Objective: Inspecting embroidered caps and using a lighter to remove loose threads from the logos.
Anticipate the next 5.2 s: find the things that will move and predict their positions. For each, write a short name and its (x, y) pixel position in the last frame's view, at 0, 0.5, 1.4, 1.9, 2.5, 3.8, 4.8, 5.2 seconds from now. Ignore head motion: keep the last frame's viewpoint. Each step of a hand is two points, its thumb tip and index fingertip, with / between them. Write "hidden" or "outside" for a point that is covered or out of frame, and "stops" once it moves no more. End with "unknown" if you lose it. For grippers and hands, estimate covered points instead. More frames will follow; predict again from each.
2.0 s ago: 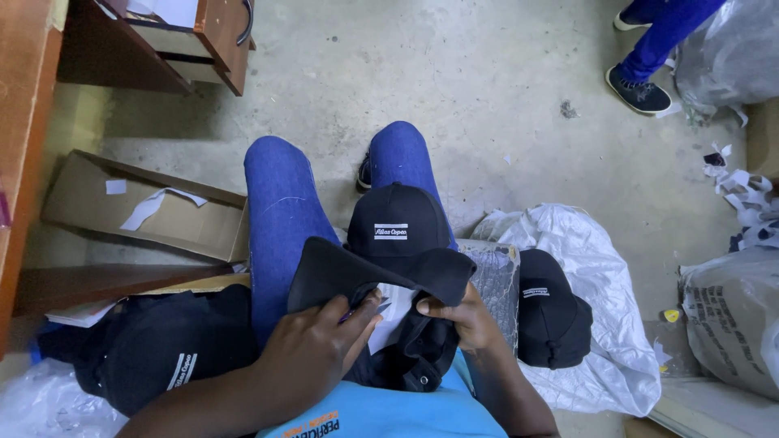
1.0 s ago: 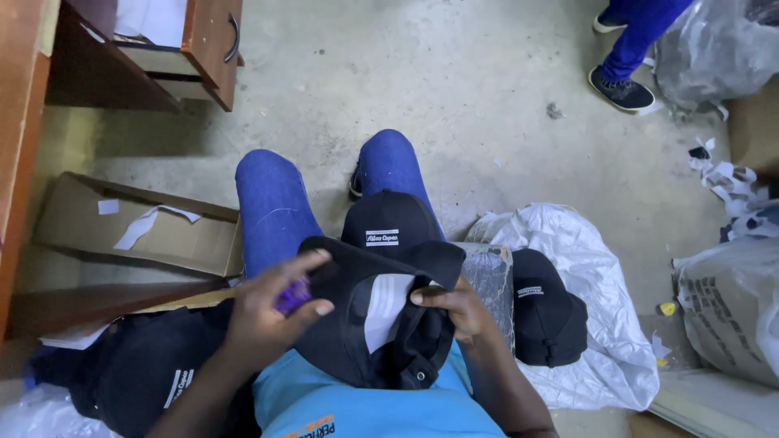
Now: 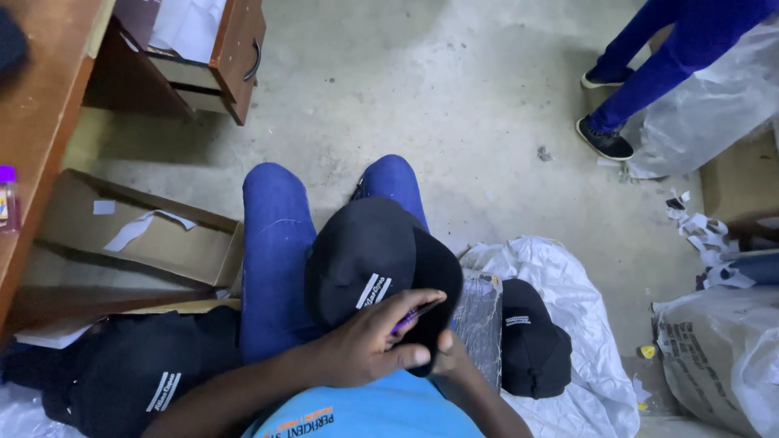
black cap with white logo: (380, 277) (384, 291) (384, 293) stops
purple thread snips: (413, 318) (340, 325) hidden hidden hidden hidden hidden hidden
left hand: (419, 359)/(435, 297) (354, 326)/(357, 287) (348, 323)/(354, 290) (348, 319)/(351, 285) (348, 322)/(351, 287) (352, 321)/(356, 288) (348, 316)/(358, 291) (352, 321)/(359, 291)
right hand: (431, 344)/(416, 312) (436, 323)/(407, 292) (428, 344)/(412, 294) (424, 345)/(410, 289) (427, 342)/(409, 293) (427, 340)/(406, 291) (429, 343)/(407, 294) (431, 346)/(407, 298)

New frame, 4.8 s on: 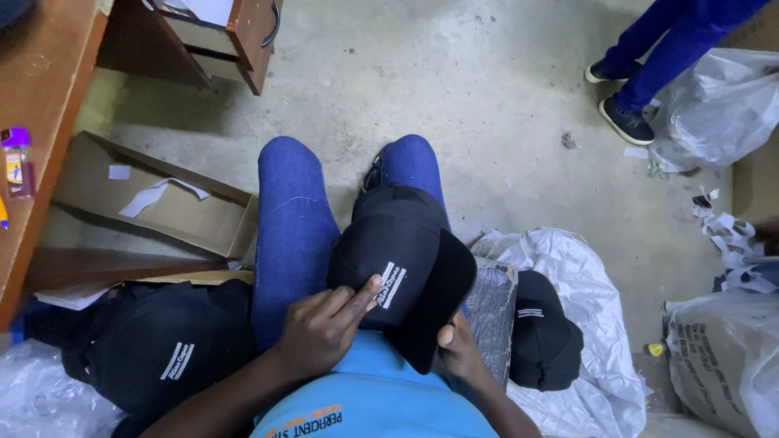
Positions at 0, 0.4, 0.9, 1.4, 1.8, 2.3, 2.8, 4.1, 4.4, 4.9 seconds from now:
left hand: (363, 302)/(376, 277) (368, 308)/(378, 278) (369, 311)/(376, 277) (363, 308)/(376, 279) (361, 309)/(376, 278) (364, 306)/(378, 279) (362, 308)/(380, 281) (337, 278)/(330, 232) (362, 309)/(375, 270) (359, 307)/(376, 277)
right hand: (446, 336)/(424, 282) (448, 340)/(424, 286) (447, 344)/(423, 288) (444, 346)/(423, 295) (441, 350)/(426, 286) (442, 346)/(425, 288) (437, 353)/(422, 292) (450, 323)/(432, 281) (452, 308)/(430, 272) (446, 326)/(425, 274)

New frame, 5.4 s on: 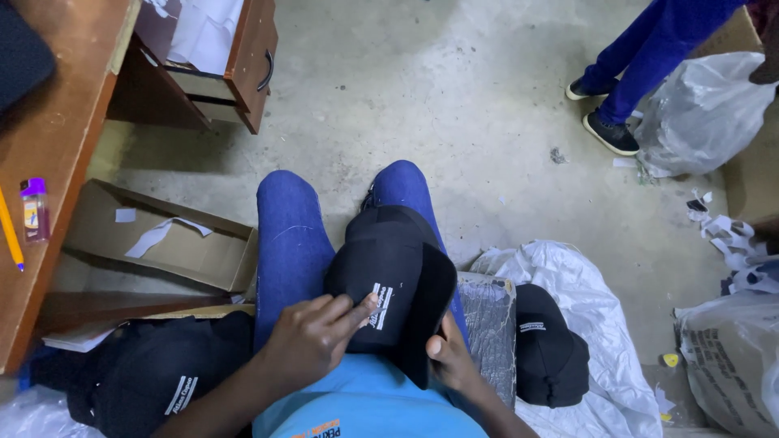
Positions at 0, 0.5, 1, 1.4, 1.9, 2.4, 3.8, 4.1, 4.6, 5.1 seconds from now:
right hand: (433, 346)/(416, 289) (433, 355)/(419, 289) (434, 343)/(415, 293) (429, 348)/(417, 291) (433, 349)/(417, 299) (434, 364)/(424, 293) (436, 359)/(422, 295) (439, 363)/(424, 294) (440, 365)/(425, 295) (434, 369)/(425, 302)

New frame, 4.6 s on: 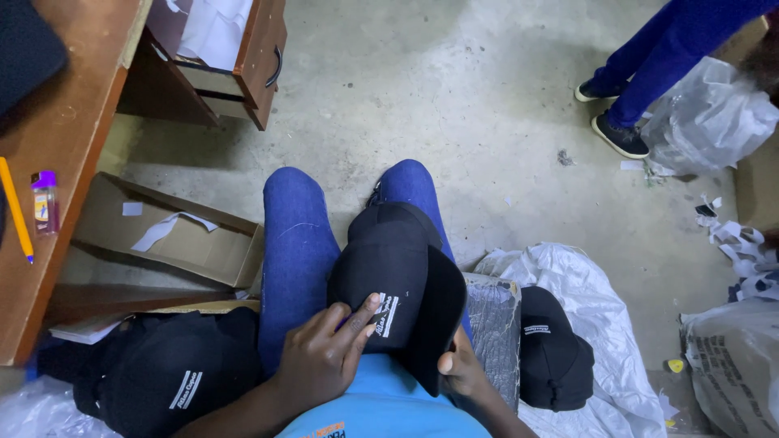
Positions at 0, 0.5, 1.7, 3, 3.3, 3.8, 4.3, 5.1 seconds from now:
black cap with white logo: (397, 305) (397, 306) (398, 307) (399, 307) (398, 307) (395, 301) (419, 262) (451, 255)
purple thread snips: hidden hidden hidden hidden hidden (222, 318) outside outside
purple lighter: (45, 202) (45, 202) (45, 202) (45, 202) (45, 202) (45, 202) (45, 202) (123, 213)
left hand: (364, 327)/(373, 295) (362, 328)/(375, 295) (361, 326)/(371, 295) (360, 328)/(374, 297) (360, 327)/(373, 295) (266, 298)/(257, 265) (26, 273)/outside (139, 235)/(138, 213)
right hand: (444, 367)/(431, 295) (439, 370)/(429, 303) (440, 373)/(429, 299) (437, 381)/(426, 309) (437, 375)/(431, 305) (452, 382)/(436, 322) (455, 326)/(441, 296) (467, 338)/(469, 282)

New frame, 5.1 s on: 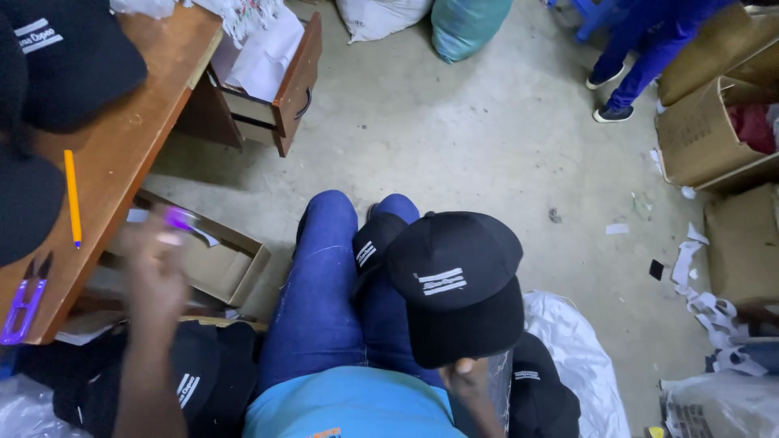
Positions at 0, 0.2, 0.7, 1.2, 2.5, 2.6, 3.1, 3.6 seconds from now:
black cap with white logo: (458, 286) (424, 292) (431, 297) (433, 297) hidden hidden hidden hidden
purple lighter: (174, 221) (328, 301) (368, 308) (367, 307) hidden hidden hidden hidden
left hand: (176, 244)/(176, 224) (326, 311)/(337, 301) (366, 293)/(368, 325) (368, 295)/(369, 321) (371, 301)/(365, 332) (371, 302)/(366, 332) (373, 301)/(369, 330) (362, 291)/(357, 321)
right hand: (471, 364)/(472, 312) (443, 368)/(448, 320) (407, 389)/(413, 348) (398, 395)/(403, 364) unknown

